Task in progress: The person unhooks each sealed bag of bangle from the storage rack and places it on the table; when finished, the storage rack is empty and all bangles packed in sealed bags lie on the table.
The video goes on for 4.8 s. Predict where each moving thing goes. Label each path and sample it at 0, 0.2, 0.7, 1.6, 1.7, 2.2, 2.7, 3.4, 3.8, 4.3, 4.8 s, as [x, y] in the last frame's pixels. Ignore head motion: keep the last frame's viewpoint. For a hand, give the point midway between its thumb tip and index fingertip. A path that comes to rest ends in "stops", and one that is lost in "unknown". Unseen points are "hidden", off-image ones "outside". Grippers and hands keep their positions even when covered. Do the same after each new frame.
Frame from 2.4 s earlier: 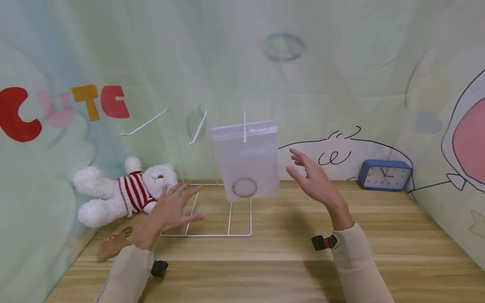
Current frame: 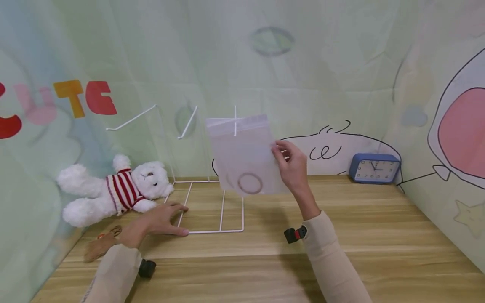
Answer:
sealed bag with dark bangle: [246, 157] [247, 158] [256, 164] [277, 155] [286, 154] [312, 153] [317, 158] [306, 172] [296, 179] [289, 189] [285, 199]
right hand: [264, 145] [265, 146] [267, 146] [294, 138] [303, 136] [330, 137] [332, 141] [315, 155] [301, 162] [290, 168] [285, 177]

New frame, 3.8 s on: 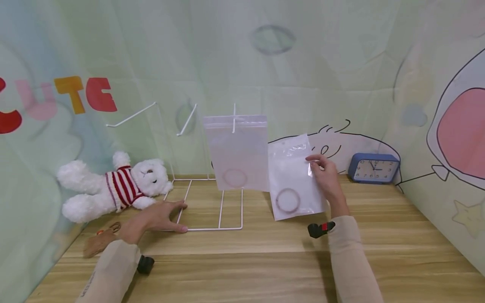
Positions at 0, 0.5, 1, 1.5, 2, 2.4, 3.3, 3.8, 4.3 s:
sealed bag with dark bangle: [295, 178] [287, 188] [283, 197] [274, 202] [273, 204] stops
right hand: [300, 161] [290, 167] [284, 175] [281, 184] [283, 192] [281, 183] [278, 155] [264, 149] [253, 151]

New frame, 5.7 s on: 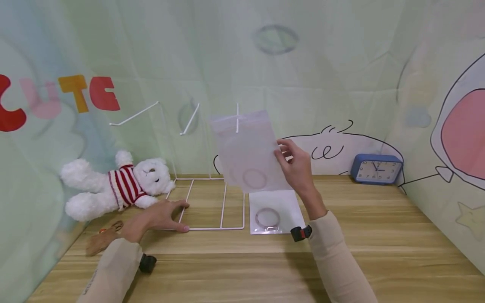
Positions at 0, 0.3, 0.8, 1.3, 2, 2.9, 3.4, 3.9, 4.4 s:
sealed bag with pink bangle: [251, 153] [252, 154] [257, 153] [262, 156] [265, 159] [270, 153] [283, 151] [305, 152] [323, 154]
right hand: [266, 147] [267, 145] [270, 142] [273, 144] [276, 146] [293, 141] [307, 140] [325, 142] [337, 144]

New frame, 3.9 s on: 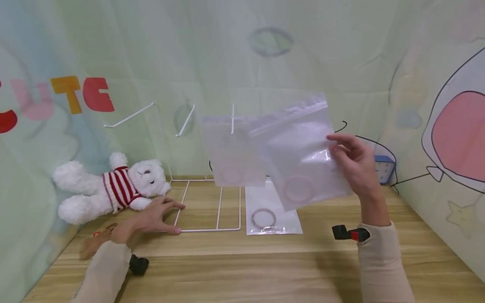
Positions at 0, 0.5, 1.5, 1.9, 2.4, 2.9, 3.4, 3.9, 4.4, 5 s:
sealed bag with pink bangle: [300, 153] [323, 158] [327, 175] [327, 180] [326, 190] [325, 196] [322, 200] [321, 202] stops
right hand: [319, 143] [332, 145] [329, 161] [330, 168] [330, 175] [326, 180] [325, 185] [324, 191] [327, 188] [318, 173]

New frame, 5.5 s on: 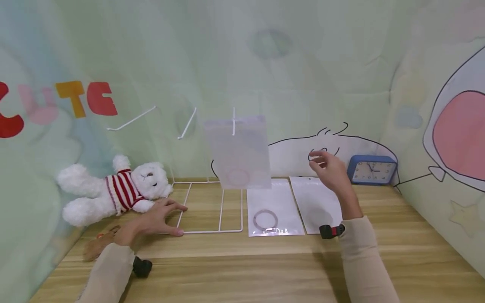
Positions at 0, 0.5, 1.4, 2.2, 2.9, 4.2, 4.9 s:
sealed bag with pale pink bangle: [239, 153] [239, 153] [237, 157] [248, 157] [253, 163] [258, 169] [290, 169]
right hand: [300, 159] [268, 151] [247, 157] [257, 150] [262, 153] [269, 156] [299, 156]

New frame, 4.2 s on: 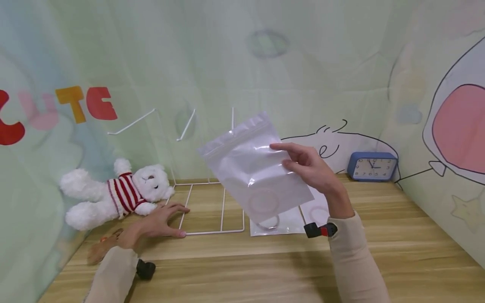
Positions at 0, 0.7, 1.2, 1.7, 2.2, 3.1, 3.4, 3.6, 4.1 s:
sealed bag with pale pink bangle: [257, 168] [289, 168] [320, 169] [338, 170] [363, 172] [388, 186] [394, 192] [395, 197] [396, 209]
right hand: [267, 155] [297, 155] [328, 158] [346, 159] [368, 159] [390, 172] [396, 175] [395, 178] [393, 188]

